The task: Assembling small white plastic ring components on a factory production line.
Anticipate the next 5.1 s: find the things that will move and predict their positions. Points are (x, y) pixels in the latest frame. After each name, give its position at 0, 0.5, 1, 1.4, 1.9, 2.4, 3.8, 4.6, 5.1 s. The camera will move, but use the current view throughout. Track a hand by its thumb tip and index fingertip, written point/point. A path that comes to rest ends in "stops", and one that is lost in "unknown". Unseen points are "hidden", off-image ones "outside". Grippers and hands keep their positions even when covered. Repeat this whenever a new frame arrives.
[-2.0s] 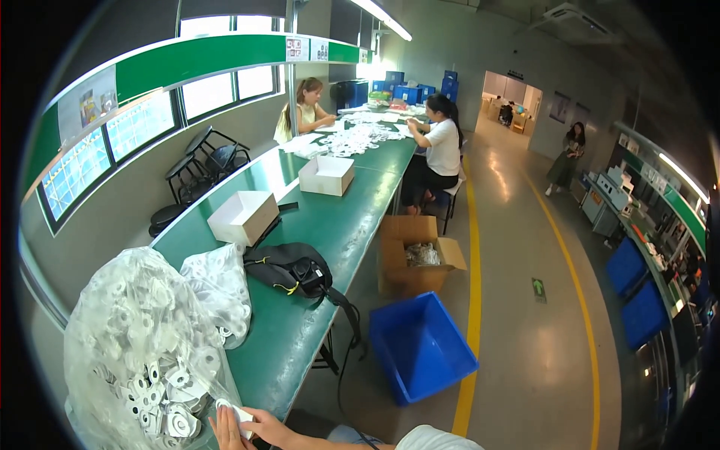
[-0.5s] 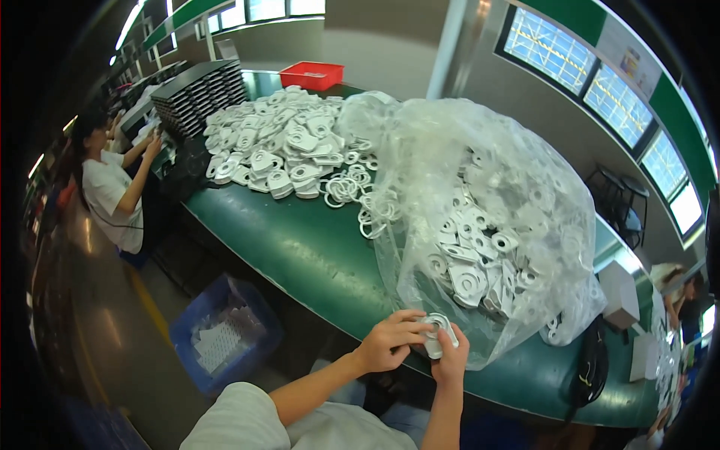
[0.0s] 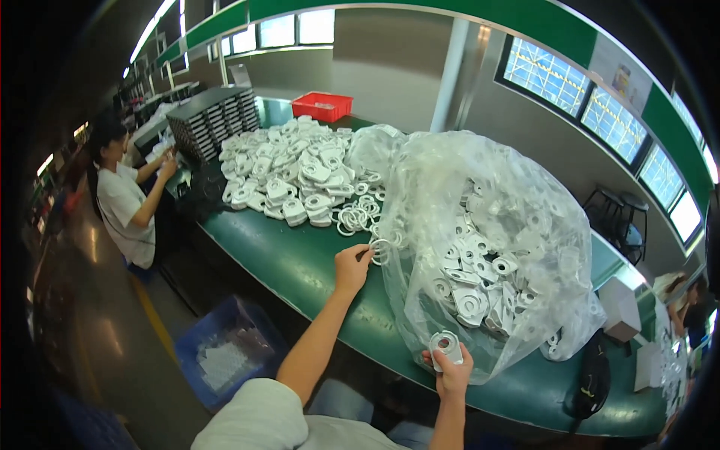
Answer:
thin white plastic ring: (379, 252) (360, 260) (393, 309) (410, 327) (430, 338) stops
left hand: (370, 252)/(371, 251) (351, 254)/(354, 249) (397, 300)/(398, 294) (417, 317)/(421, 318) (433, 331)/(439, 325) (423, 323)/(429, 314) (425, 329)/(425, 324) (424, 336)/(424, 330) (424, 335)/(425, 328)
right hand: (434, 351)/(441, 338) (441, 348)/(440, 335) (441, 348)/(437, 334) (437, 354)/(436, 333) (433, 357)/(433, 332) (433, 350)/(432, 335) (449, 345)/(436, 332) (438, 349)/(435, 335) (441, 348)/(435, 334)

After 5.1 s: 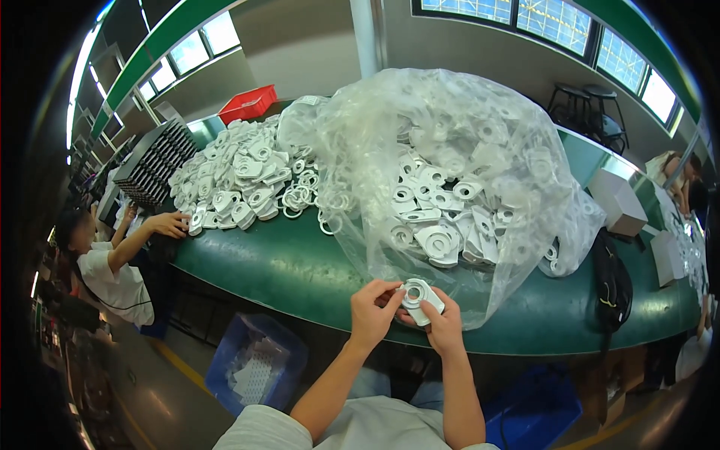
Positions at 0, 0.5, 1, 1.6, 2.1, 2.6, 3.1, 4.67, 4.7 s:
white plastic housing plate: (421, 300) (418, 299) (422, 301) (419, 302) (418, 305) (418, 304) (423, 302) (410, 315) (410, 314)
thin white plastic ring: (414, 294) (413, 291) (415, 294) (412, 296) (411, 298) (410, 298) (417, 294) (408, 310) (407, 308)
left hand: (401, 291)/(401, 284) (401, 289)/(398, 284) (402, 294)/(403, 284) (398, 296)/(400, 285) (397, 300)/(399, 288) (397, 296)/(398, 288) (404, 294)/(406, 283) (405, 308)/(402, 298) (406, 310)/(403, 297)
right hand: (426, 299)/(416, 286) (430, 295)/(415, 284) (422, 302)/(416, 288) (420, 304)/(414, 289) (419, 306)/(413, 290) (418, 307)/(412, 291) (423, 305)/(421, 287) (416, 302)/(413, 305) (418, 301)/(414, 304)

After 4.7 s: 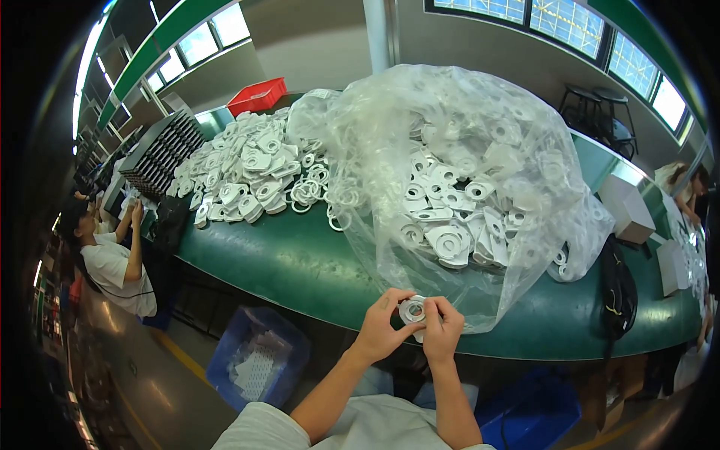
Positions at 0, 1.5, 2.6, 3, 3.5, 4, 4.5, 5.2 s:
white plastic housing plate: (415, 315) (409, 306) (408, 306) (408, 306) (408, 306) (408, 311) (374, 296) hidden
thin white plastic ring: (413, 309) (408, 298) (406, 298) (406, 298) (407, 300) (404, 302) (366, 288) hidden
left hand: (412, 311)/(409, 298) (397, 308)/(398, 287) (402, 312)/(399, 292) (403, 313)/(398, 289) (404, 313)/(398, 290) (397, 309)/(397, 291) (362, 301)/(357, 282) (395, 238)/(404, 224)
right hand: (424, 302)/(420, 305) (416, 306)/(413, 294) (412, 310)/(411, 294) (415, 309)/(412, 292) (414, 310)/(413, 293) (415, 312)/(410, 293) (423, 308)/(422, 290) (423, 311)/(418, 303)

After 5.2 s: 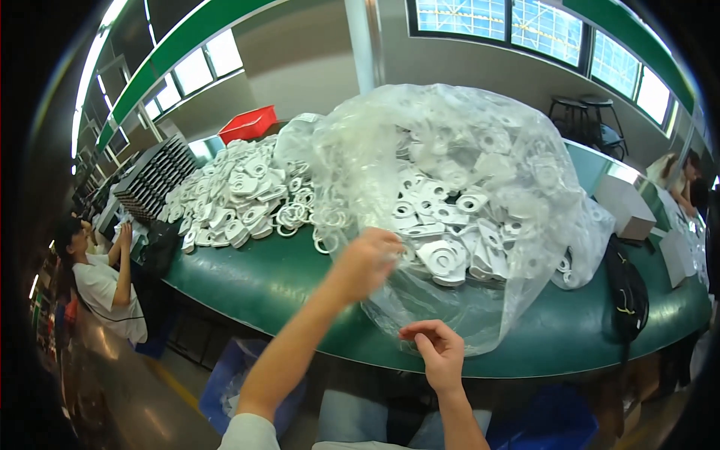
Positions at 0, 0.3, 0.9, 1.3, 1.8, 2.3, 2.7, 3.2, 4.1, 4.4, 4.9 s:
white plastic housing plate: (443, 259) (442, 270) (541, 307) (534, 309) (467, 240) (465, 262) (402, 309) (418, 289) (451, 270) stops
round plastic disc with hole: hidden hidden hidden (532, 266) (459, 224) (462, 251) (397, 301) (415, 279) (451, 257) (456, 254) (455, 252)
thin white plastic ring: (325, 244) (325, 244) (325, 244) (325, 244) (325, 244) (325, 244) (318, 255) (331, 203) (414, 311) (417, 318) (426, 287)
left hand: (385, 259)/(393, 243) (427, 241)/(431, 235) (548, 272)/(550, 266) (526, 257)/(527, 257) (455, 230)/(454, 220) (418, 238)/(424, 242) (313, 244)/(308, 241) (331, 207)/(329, 209) (417, 241)/(410, 244) (419, 329)/(415, 312) (408, 289)/(416, 289)
right hand: (419, 334)/(413, 326) (462, 283)/(467, 262) (549, 315)/(548, 302) (547, 309)/(540, 300) (473, 247)/(484, 220) (465, 258)/(461, 255) (405, 306)/(401, 298) (419, 281)/(411, 276) (453, 258)/(446, 257) (460, 253)/(451, 253) (473, 248)/(452, 251)

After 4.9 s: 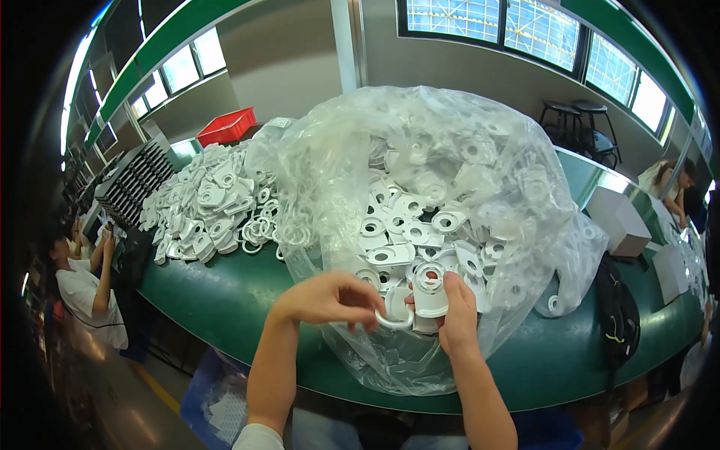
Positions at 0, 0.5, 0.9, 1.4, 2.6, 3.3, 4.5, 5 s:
round plastic disc with hole: (430, 277) (418, 281) (416, 280) (418, 280) (416, 279) (425, 276) (421, 280) (415, 284)
thin white plastic ring: (394, 317) (379, 255) (412, 277) (417, 280) (417, 277) (424, 274) (421, 277) (418, 282)
left hand: (373, 320)/(382, 319) (382, 257)/(384, 252) (397, 268)/(398, 266) (404, 277)/(403, 277) (400, 274)/(406, 267) (406, 279)/(413, 265) stops
right hand: (450, 272)/(427, 275) (440, 276)/(416, 279) (440, 276)/(411, 278) (437, 279)/(414, 277) (418, 291)/(412, 276) (424, 288)/(420, 276) (428, 284)/(421, 281) (422, 286)/(414, 284)

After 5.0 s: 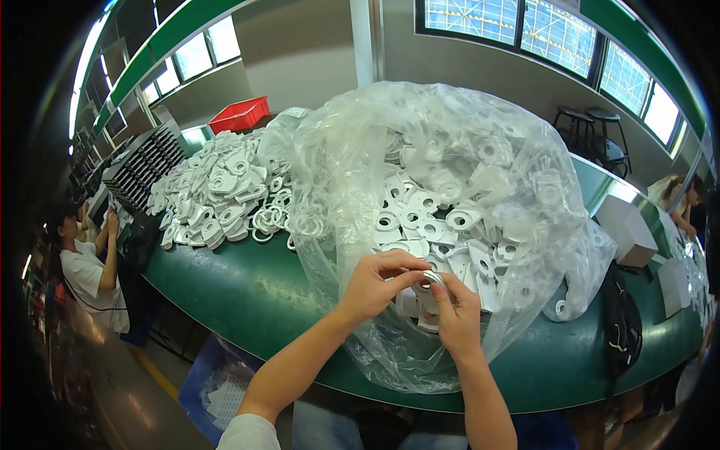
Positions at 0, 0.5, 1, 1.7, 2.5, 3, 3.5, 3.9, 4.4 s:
white plastic housing plate: hidden hidden hidden hidden (420, 304) (420, 281) (432, 286) (394, 275) (420, 272)
left hand: (420, 277)/(428, 266) (424, 283)/(426, 277) (421, 282)/(429, 273) (411, 278)/(418, 265) (308, 224)/(311, 211) (398, 274)/(412, 262) (481, 260)/(506, 252) (558, 303)/(559, 296) (444, 247)/(447, 233)
right hand: (435, 282)/(427, 280) (440, 284)/(433, 297) (449, 279)/(439, 293) (432, 299)/(427, 285) (454, 273)/(436, 283) (433, 291)/(442, 264) (430, 282)/(431, 266) (405, 290)/(409, 275) (422, 283)/(422, 260)

